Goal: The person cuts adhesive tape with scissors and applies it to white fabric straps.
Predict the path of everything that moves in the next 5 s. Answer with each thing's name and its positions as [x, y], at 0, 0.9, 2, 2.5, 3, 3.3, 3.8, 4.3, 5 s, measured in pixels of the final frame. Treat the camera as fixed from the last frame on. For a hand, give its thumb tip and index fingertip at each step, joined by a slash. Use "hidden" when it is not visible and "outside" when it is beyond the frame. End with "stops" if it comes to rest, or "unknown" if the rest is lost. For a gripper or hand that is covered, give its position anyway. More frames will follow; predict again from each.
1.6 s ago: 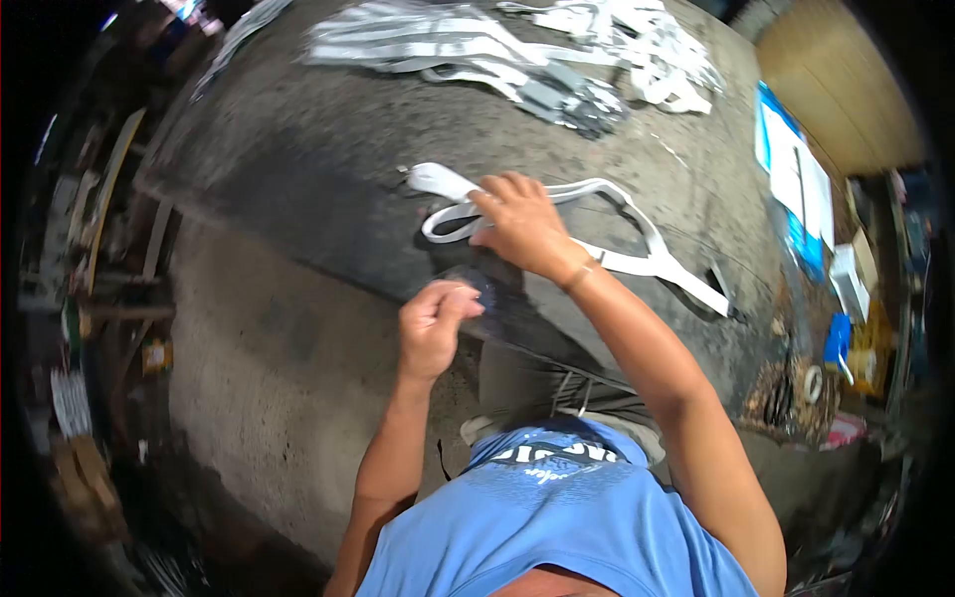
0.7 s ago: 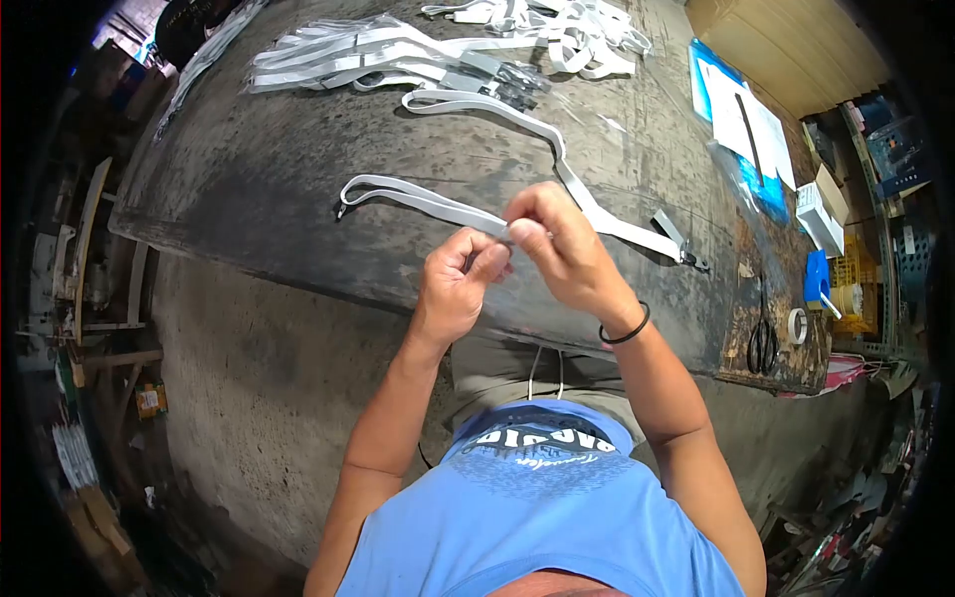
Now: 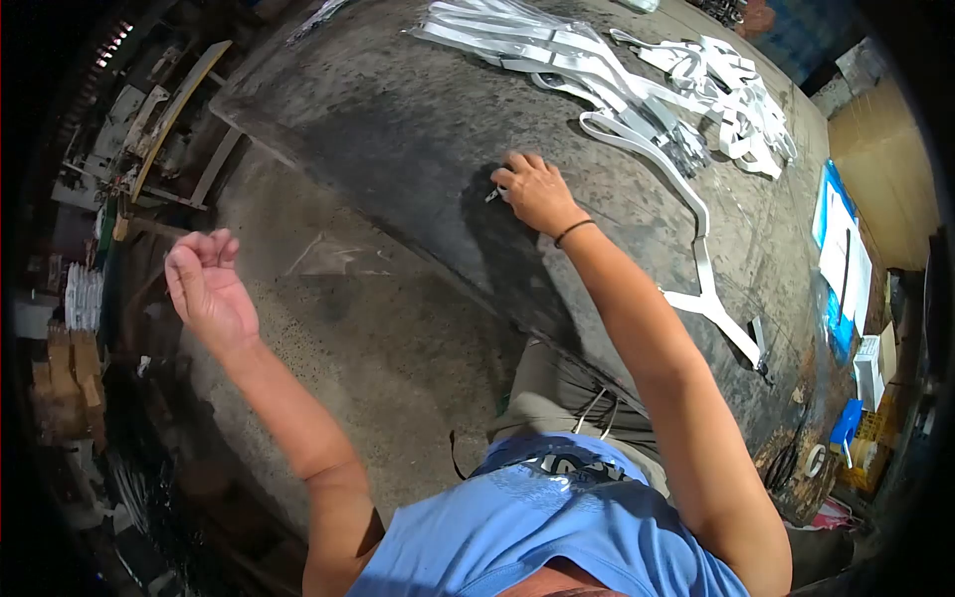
white Y-shaped suspender strap: [704, 303] [688, 379] [737, 333] [734, 331] [731, 328] [736, 325] [701, 356] [700, 349] [666, 271]
clear plastic sleeve: [321, 254] [474, 252] [569, 249] [532, 277] [532, 286] [576, 304] [595, 309] [579, 302] [552, 283]
left hand: [182, 253]/[198, 240] [611, 239]/[607, 226] [620, 277]/[642, 267] [625, 290]/[653, 276] [630, 311]/[656, 284] [645, 308]/[660, 261] [652, 315]/[661, 293] [649, 301]/[647, 294] [615, 268]/[615, 263]
right hand: [509, 189]/[500, 172] [706, 288]/[687, 282] [654, 311]/[643, 315] [655, 312]/[646, 315] [657, 312]/[649, 308] [662, 322]/[656, 311] [668, 329]/[665, 313] [666, 310]/[672, 257] [667, 286]/[672, 273]

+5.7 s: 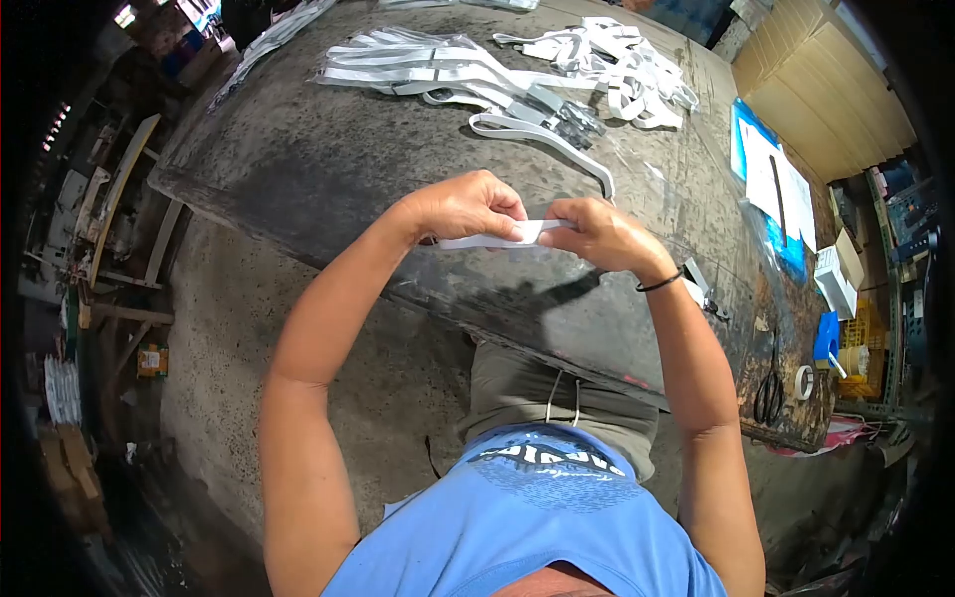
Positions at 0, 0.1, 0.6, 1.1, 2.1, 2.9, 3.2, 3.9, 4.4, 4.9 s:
white Y-shaped suspender strap: [537, 230] [536, 233] [566, 255] [616, 247] [625, 253] [609, 245] [603, 237] [609, 236] [611, 236] [617, 244]
clear plastic sleeve: [463, 257] [465, 259] [420, 261] [399, 251] [432, 250] [392, 258] [396, 246] [385, 236] [396, 223] [438, 233]
left hand: [514, 237]/[518, 233] [507, 237]/[509, 231] [463, 247]/[460, 244] [443, 245]/[440, 243] [438, 258]/[440, 237] [413, 262]/[409, 252] [412, 252]/[413, 241] [404, 239]/[410, 240] [435, 232]/[437, 233] [464, 245]/[465, 246]
right hand: [548, 237]/[559, 235] [554, 238]/[562, 237] [577, 241]/[584, 218] [653, 277]/[657, 260] [544, 286]/[558, 270] [515, 260]/[522, 244] [472, 253]/[476, 243] [464, 241]/[463, 241] [486, 237]/[491, 239] [510, 252]/[519, 252]

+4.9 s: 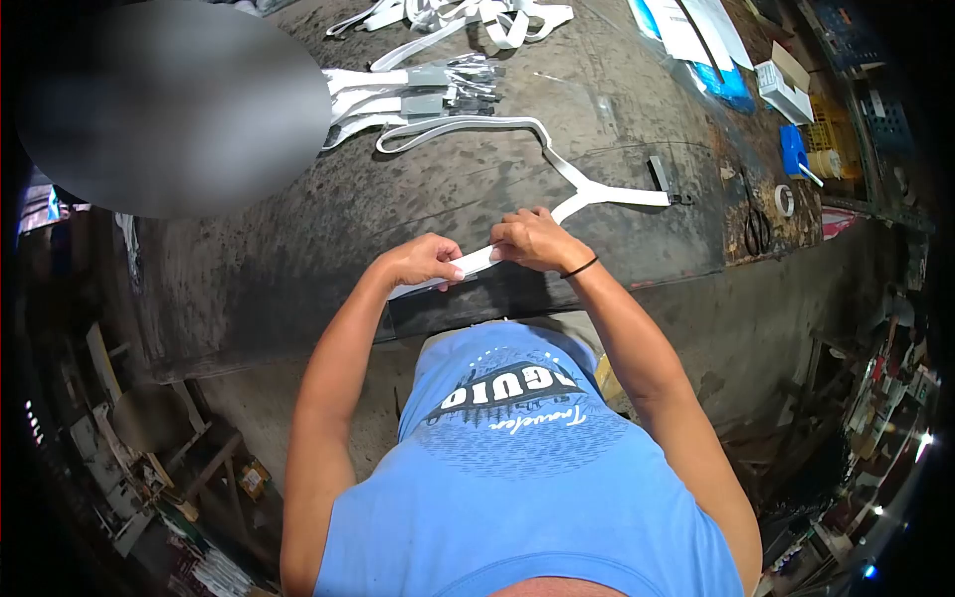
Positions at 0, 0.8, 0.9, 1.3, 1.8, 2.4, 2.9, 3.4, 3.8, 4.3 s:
white Y-shaped suspender strap: [579, 199] [587, 197] [583, 194] [581, 198] [590, 196] [586, 185] stops
clear plastic sleeve: [433, 281] [446, 274] [447, 274] [444, 280] [457, 270] [469, 264] [466, 261] [478, 254] [495, 253] [510, 247]
left hand: [460, 280]/[459, 273] [474, 271]/[471, 267] [472, 270]/[471, 265] [480, 262]/[476, 255] [493, 262]/[487, 261] [503, 255]/[498, 255] [500, 252]/[499, 246] [519, 241]/[518, 240] [539, 242]/[535, 242] [550, 235]/[546, 235]
right hand: [497, 257]/[501, 247] [529, 247]/[515, 241] [528, 247]/[516, 241] [507, 247]/[500, 236] [521, 246]/[513, 241] [543, 232]/[539, 222] [544, 231]/[535, 226] [556, 221]/[549, 215] [549, 221]/[550, 218] [605, 201]/[605, 189]

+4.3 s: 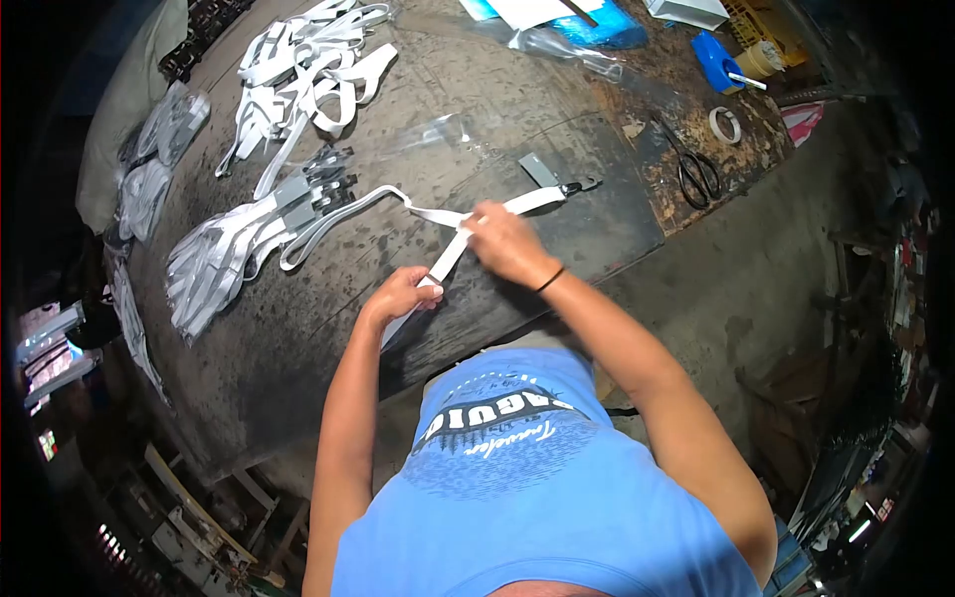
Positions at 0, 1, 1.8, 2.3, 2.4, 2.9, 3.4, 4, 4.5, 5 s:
white Y-shaped suspender strap: [463, 228] [464, 223] [434, 258] [475, 222] [473, 221] [451, 234] [454, 232] [459, 216] [459, 221] [448, 226]
clear plastic sleeve: [406, 316] [409, 317] [388, 343] [400, 318] [396, 319] [389, 327] [388, 326] [398, 311] [389, 322] [387, 316]
left hand: [441, 290]/[439, 290] [452, 266]/[454, 270] [344, 414]/[344, 409] [302, 400]/[286, 395] [315, 384]/[296, 373] [376, 369]/[350, 343] [387, 378]/[355, 354] [376, 364]/[347, 344] [354, 366]/[335, 361] [355, 371]/[340, 360]
right hand: [474, 240]/[470, 227] [444, 268]/[453, 263] [458, 239]/[464, 238] [475, 222]/[481, 221] [472, 224]/[478, 223] [465, 236]/[475, 231] [465, 224]/[474, 219] [483, 199]/[487, 189] [484, 207]/[485, 192] [473, 224]/[476, 216]

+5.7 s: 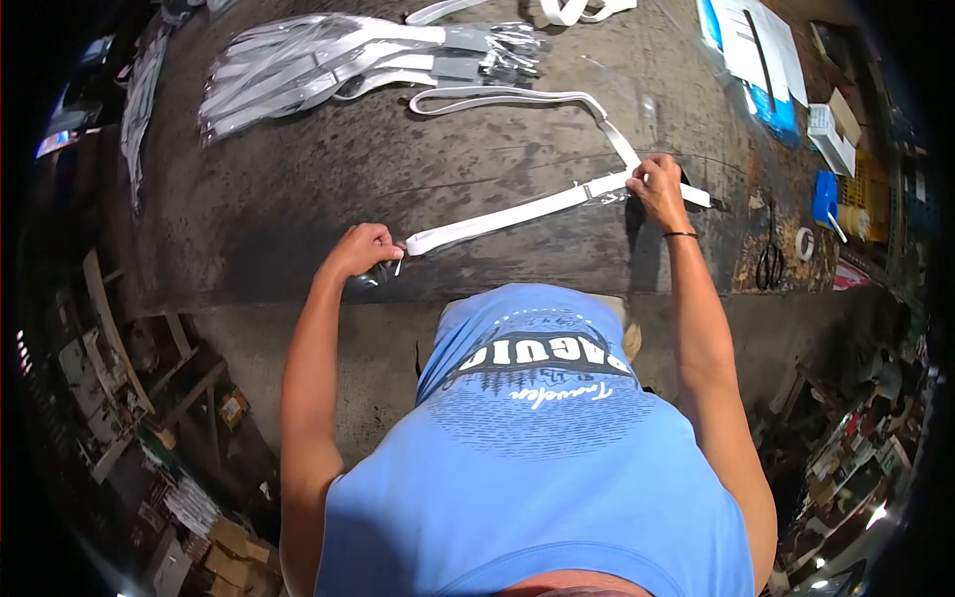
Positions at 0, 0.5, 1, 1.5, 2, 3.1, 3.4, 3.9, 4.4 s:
clear plastic sleeve: [492, 222] [492, 219] [504, 218] [513, 217] [509, 214] [492, 222] stops
left hand: [398, 254]/[384, 252] [396, 247]/[376, 211] [477, 280]/[462, 233] [476, 271]/[458, 228] [465, 273]/[444, 230] [446, 268]/[420, 225] [418, 247]/[403, 212] [416, 261]/[406, 241] [415, 262]/[415, 250]
right hand: [631, 182]/[637, 176] [636, 184]/[644, 177] [634, 184]/[644, 182] [638, 180]/[643, 173] [643, 178]/[648, 170] [533, 240]/[543, 193] [536, 238]/[547, 188] unknown

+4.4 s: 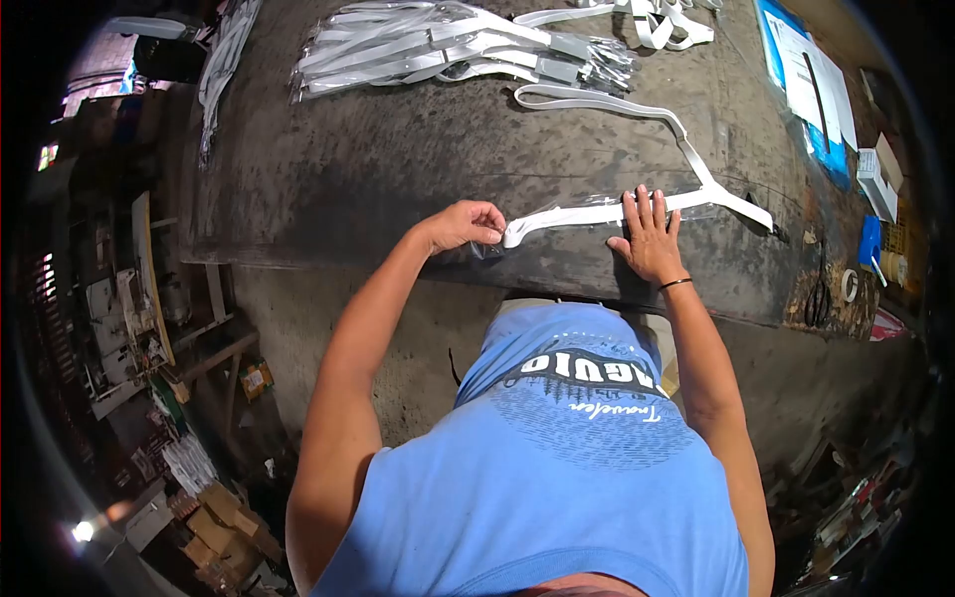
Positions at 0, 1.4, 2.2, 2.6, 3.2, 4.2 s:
left hand: [499, 240]/[501, 230] [498, 235]/[497, 215] [520, 225]/[519, 183] [564, 250]/[551, 209] [561, 252]/[553, 205] [588, 202]/[556, 159]

